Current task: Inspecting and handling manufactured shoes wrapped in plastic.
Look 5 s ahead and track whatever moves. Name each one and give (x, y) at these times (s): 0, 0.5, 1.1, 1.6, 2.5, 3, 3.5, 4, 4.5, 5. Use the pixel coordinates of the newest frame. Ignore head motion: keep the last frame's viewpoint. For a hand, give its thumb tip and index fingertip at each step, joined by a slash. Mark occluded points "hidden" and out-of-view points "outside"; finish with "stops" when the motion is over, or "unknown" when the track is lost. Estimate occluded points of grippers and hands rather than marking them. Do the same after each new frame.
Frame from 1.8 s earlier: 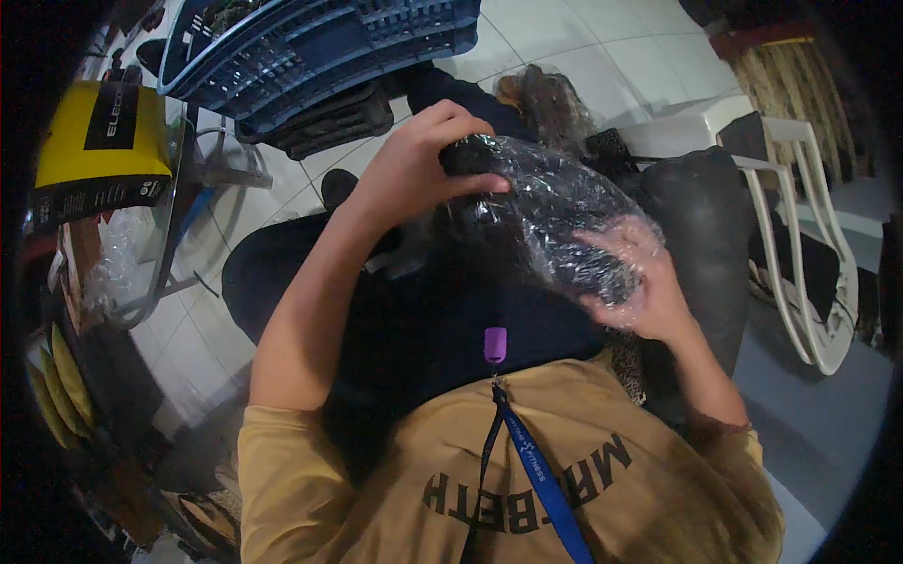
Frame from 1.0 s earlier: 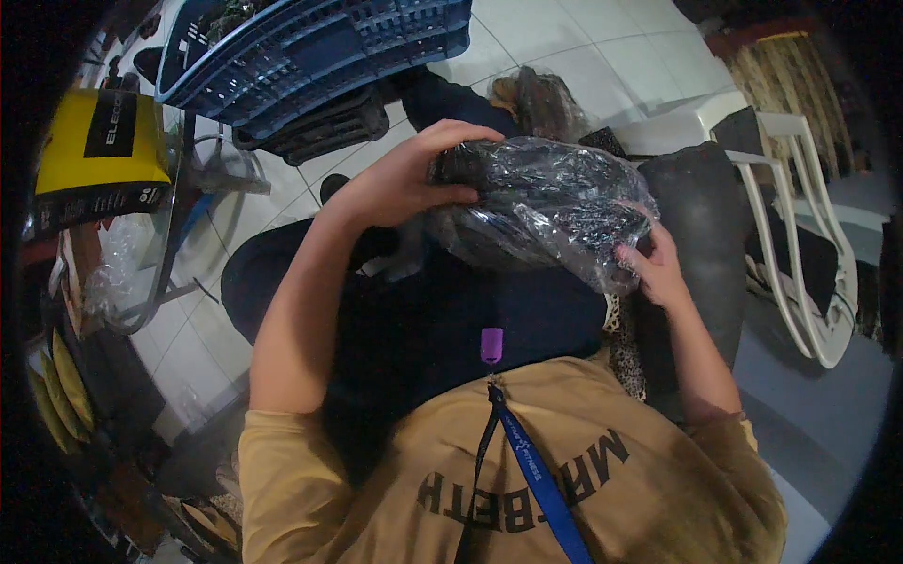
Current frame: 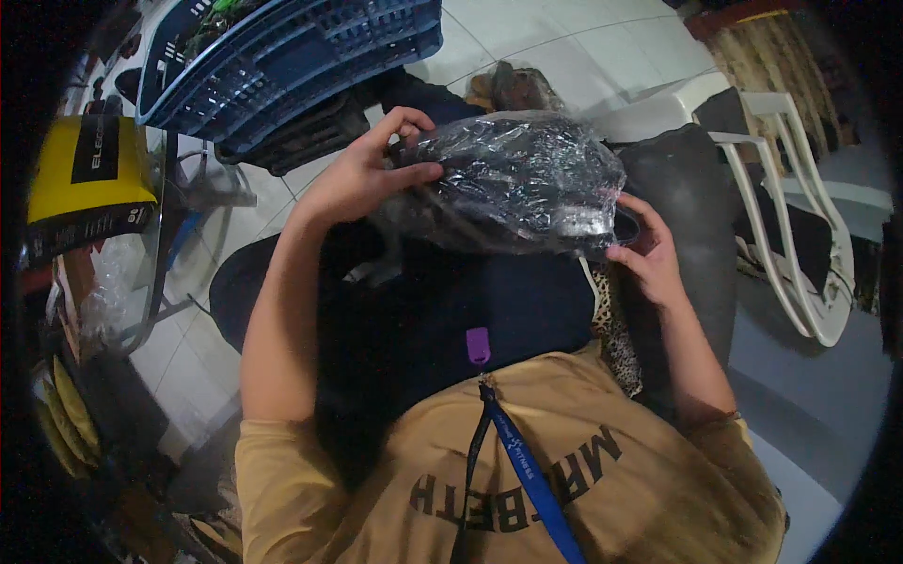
dark shoes in an open clear plastic bag: (508, 186) (518, 200) (510, 202) (511, 207) (529, 188) (450, 163) (245, 124) (266, 86) (343, 119) (363, 80)
left hand: (432, 175)/(430, 133) (451, 182)/(450, 137) (459, 162)/(451, 128) (461, 157)/(455, 134) (517, 213)/(536, 183) (422, 205)/(426, 192) (126, 72)/(133, 56) unknown
right hand: (606, 249)/(613, 193) (609, 232)/(605, 196) (578, 279)/(573, 212) (583, 215)/(572, 216) (574, 172)/(582, 143) (516, 93)/(536, 104) outside (348, 185)/(326, 109) (416, 140)/(352, 133) (467, 77)/(403, 70)

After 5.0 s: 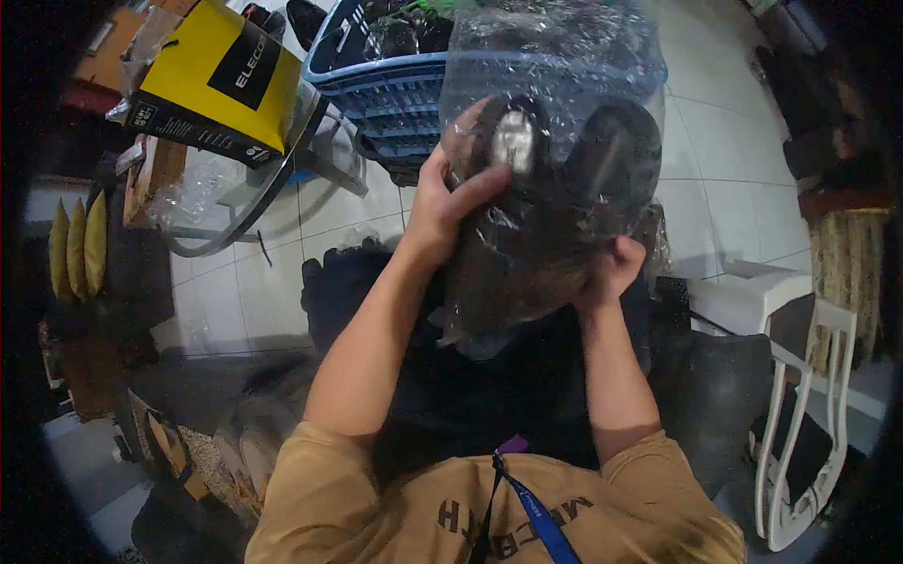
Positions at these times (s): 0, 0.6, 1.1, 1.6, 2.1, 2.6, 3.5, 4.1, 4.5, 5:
dark shoes in an open clear plastic bag: (547, 197) (526, 193) (516, 212) (516, 223) (362, 207) (356, 268) (368, 271) (352, 258) stops
left hand: (507, 170)/(488, 110) (488, 196)/(459, 113) (495, 174)/(498, 170) (537, 191)/(512, 186) (352, 175)/(357, 169) (351, 239)/(337, 242) (373, 248)/(354, 235) (495, 19)/(500, 11) (499, 32)/(503, 3) (415, 28)/(417, 9)
right hand: (623, 237)/(577, 197) (565, 248)/(563, 202) (539, 185)/(533, 190) (524, 201)/(519, 182) (491, 221)/(489, 206) (472, 253)/(471, 243) (445, 260)/(444, 241) (452, 259)/(453, 237) (450, 242)/(449, 213) (444, 252)/(443, 221)

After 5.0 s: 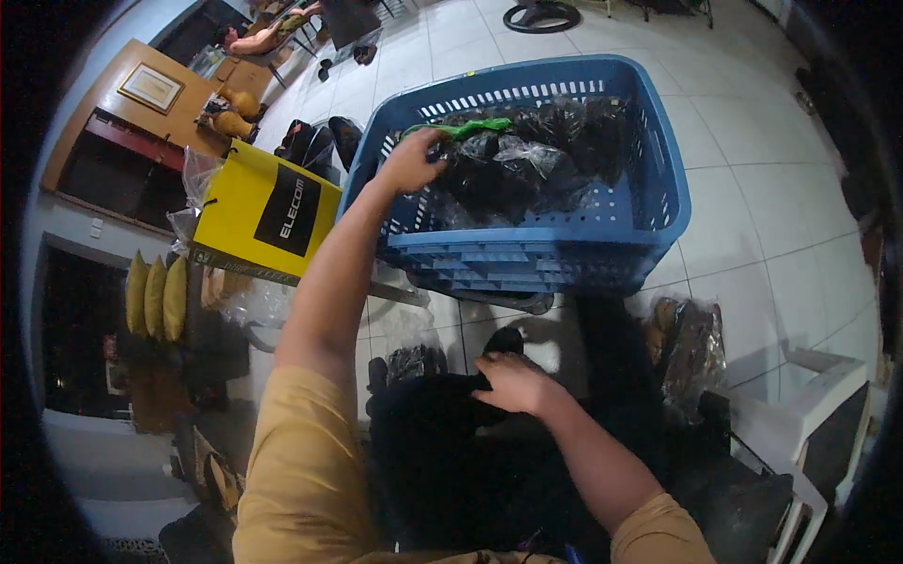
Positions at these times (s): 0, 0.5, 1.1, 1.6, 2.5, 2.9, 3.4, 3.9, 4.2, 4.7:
dark shoes in a knotted clear plastic bag: (508, 180) (509, 184) (363, 114) (565, 373) (525, 394) (508, 388) (542, 395) (533, 395) (525, 404) (527, 400)
left hand: (442, 161)/(442, 138) (470, 188)/(451, 153) (337, 94)/(323, 72) (485, 393)/(486, 310) (489, 422)/(493, 358) (461, 382)/(476, 339) (480, 431)/(501, 357) (462, 443)/(476, 363) (455, 415)/(484, 362) (446, 457)/(467, 362)
right hand: (474, 392)/(480, 360) (469, 395)/(475, 366) (481, 387)/(488, 353) (718, 427)/(674, 339) (583, 383)/(569, 349) (570, 347)/(538, 337) (622, 359)/(578, 337) (627, 370)/(563, 334) (601, 353)/(548, 334) (629, 365)/(568, 341)

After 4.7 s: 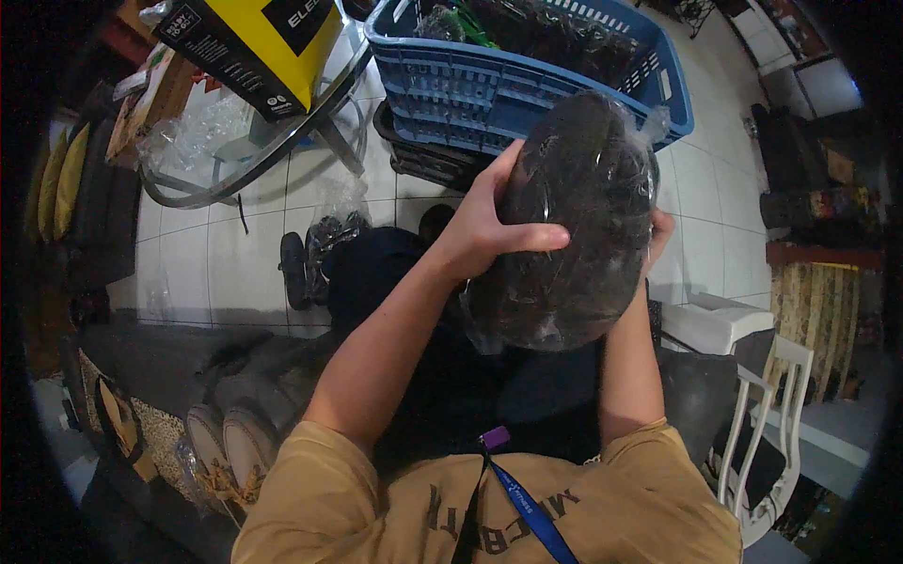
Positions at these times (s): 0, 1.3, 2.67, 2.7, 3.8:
dark shoes in a knotted clear plastic bag: (567, 226) (538, 265) (557, 400) (556, 402) (476, 209)
left hand: (569, 237)/(563, 153) (570, 221)/(570, 193) (557, 340)/(572, 316) (556, 336)/(570, 311) (418, 204)/(433, 175)
right hand: (656, 206)/(613, 174) (577, 220)/(584, 189) (586, 337)/(596, 309) (581, 342)/(591, 306) (533, 190)/(509, 126)

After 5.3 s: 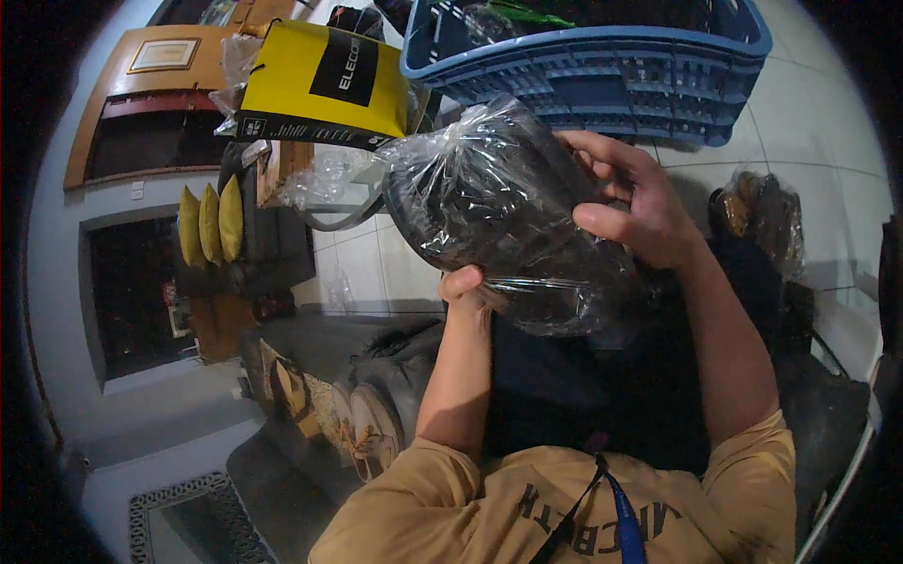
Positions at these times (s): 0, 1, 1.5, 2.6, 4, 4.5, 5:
dark shoes in a knotted clear plastic bag: (511, 219) (523, 228) (513, 227) (535, 226) (521, 182) (524, 191) (528, 189)
left hand: (462, 246)/(492, 181) (455, 247)/(497, 179) (462, 271)/(485, 193) (459, 243)/(489, 195) (507, 265)/(465, 190) (488, 275)/(473, 202) (529, 281)/(491, 214)
right hand: (573, 213)/(551, 138) (564, 177)/(540, 154) (580, 215)/(539, 140) (575, 154)/(542, 175) (603, 177)/(560, 90) (596, 180)/(570, 98) (622, 180)/(579, 92)

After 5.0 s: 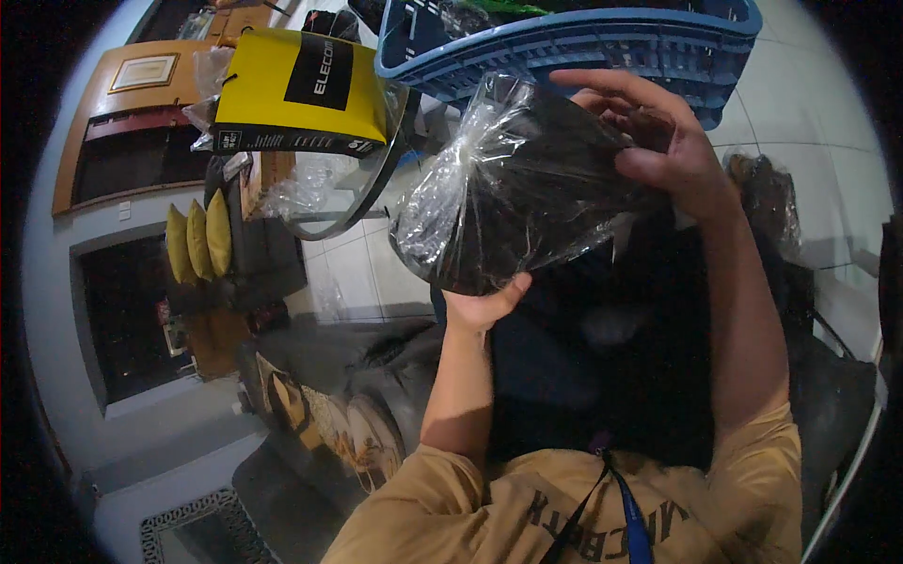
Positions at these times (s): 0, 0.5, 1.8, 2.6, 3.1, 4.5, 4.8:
dark shoes in a knotted clear plastic bag: (515, 186) (512, 196) (528, 229) (537, 184) (567, 351) (594, 426) (594, 422)
left hand: (522, 282)/(478, 214) (505, 304)/(475, 222) (425, 232)/(475, 183) (540, 237)/(467, 160) (461, 304)/(519, 234) (653, 368)/(662, 312) (645, 371)/(658, 319)
right hand: (617, 170)/(565, 78) (591, 165)/(551, 95) (558, 152)/(557, 120) (542, 182)/(544, 111) (657, 281)/(638, 227) (668, 329)/(672, 314) (673, 344)/(675, 315)

